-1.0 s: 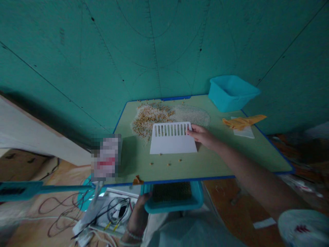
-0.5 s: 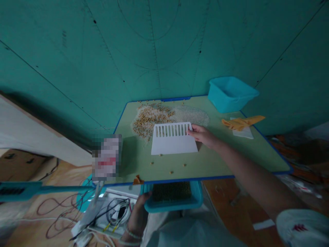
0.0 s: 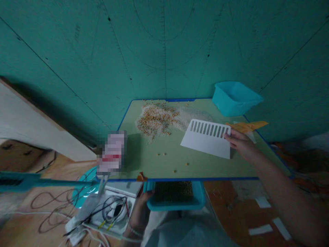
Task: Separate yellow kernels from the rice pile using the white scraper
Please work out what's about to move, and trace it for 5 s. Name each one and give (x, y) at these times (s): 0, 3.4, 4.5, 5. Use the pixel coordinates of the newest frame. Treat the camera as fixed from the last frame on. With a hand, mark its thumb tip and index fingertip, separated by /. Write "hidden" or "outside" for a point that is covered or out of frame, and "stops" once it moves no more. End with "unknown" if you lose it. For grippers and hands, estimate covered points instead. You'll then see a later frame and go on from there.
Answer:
white slotted plastic scraper: (208, 139) (168, 153) (188, 123) (186, 127)
teal plastic tub of green beans and kernels: (174, 194) (165, 196) (172, 197) (172, 197)
left hand: (151, 189)/(154, 178) (142, 195)/(146, 187) (146, 185)/(147, 186) (147, 186)/(146, 188)
right hand: (221, 135)/(219, 134) (179, 142)/(180, 143) (200, 121)/(201, 123) (199, 123)/(199, 124)

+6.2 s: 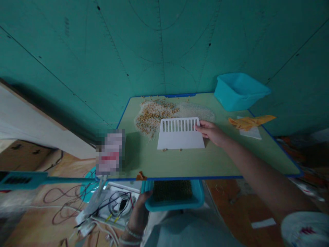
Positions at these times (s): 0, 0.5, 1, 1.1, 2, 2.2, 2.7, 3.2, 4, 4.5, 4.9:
white slotted plastic scraper: (180, 134) (179, 135) (201, 134) (202, 147) (184, 152) (193, 133) (203, 117) (196, 121) (185, 136) (181, 144) (182, 116)
teal plastic tub of green beans and kernels: (173, 193) (174, 194) (175, 193) (175, 193) (169, 194) (167, 194) (168, 194) (168, 194) (167, 194) stops
right hand: (194, 127)/(193, 127) (193, 129)/(191, 128) (215, 131)/(215, 132) (218, 143)/(217, 145) (198, 143)/(198, 144) (209, 131)/(209, 131) (217, 118)/(217, 117) (210, 119)/(211, 120) (200, 131)/(202, 132) (197, 138)/(195, 137) (197, 115)/(198, 115)

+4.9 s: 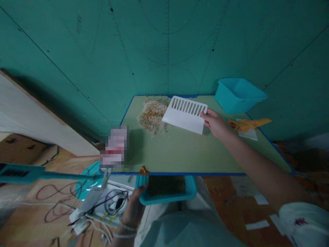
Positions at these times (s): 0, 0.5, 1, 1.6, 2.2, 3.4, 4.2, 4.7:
white slotted plastic scraper: (186, 115) (186, 118) (184, 123) (179, 128) (179, 130) (173, 145) (167, 136) (160, 146)
teal plastic tub of green beans and kernels: (167, 189) (168, 188) (168, 188) (166, 187) (167, 188) (169, 188) (162, 191) (148, 195)
left hand: (146, 185)/(150, 177) (147, 183)/(150, 174) (147, 184)/(151, 176) (148, 182)/(150, 174) (147, 184)/(150, 174) (147, 182)/(150, 173) (141, 188)/(144, 180) (126, 195)/(126, 191)
right hand: (199, 114)/(200, 114) (198, 116)/(199, 117) (197, 119)/(197, 120) (193, 124)/(193, 124) (192, 125)/(191, 125) (187, 136)/(186, 137) (183, 134)/(182, 133) (177, 143)/(177, 144)

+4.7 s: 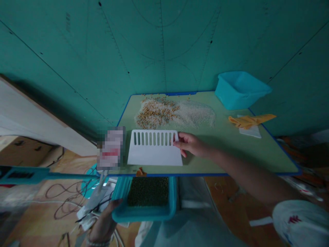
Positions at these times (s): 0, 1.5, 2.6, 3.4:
white slotted plastic scraper: (155, 148) (157, 141) (171, 134) (171, 153)
teal plastic tub of green beans and kernels: (146, 197) (139, 197) (171, 191) (170, 190)
left hand: (123, 198)/(123, 193) (116, 198)/(117, 184) (148, 186)/(151, 178) (148, 185)/(153, 179)
right hand: (173, 144)/(174, 145) (176, 138)/(175, 138) (186, 128)/(186, 129) (187, 143)/(185, 143)

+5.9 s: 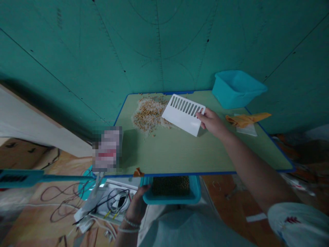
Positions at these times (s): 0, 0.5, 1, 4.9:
white slotted plastic scraper: (184, 115) (174, 122) (172, 126) (178, 124)
teal plastic tub of green beans and kernels: hidden hidden (164, 189) (173, 189)
right hand: (195, 114)/(195, 115) (188, 120)/(190, 123) (188, 122)/(186, 124) (192, 115)/(195, 120)

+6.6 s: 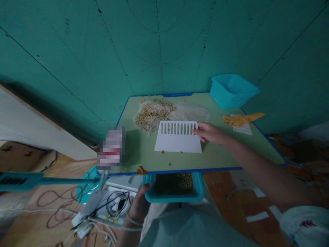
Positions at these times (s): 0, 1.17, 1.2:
white slotted plastic scraper: (178, 137) (185, 122) (186, 119)
right hand: (191, 132)/(192, 133) (198, 119)/(198, 120) (198, 116)/(199, 118)

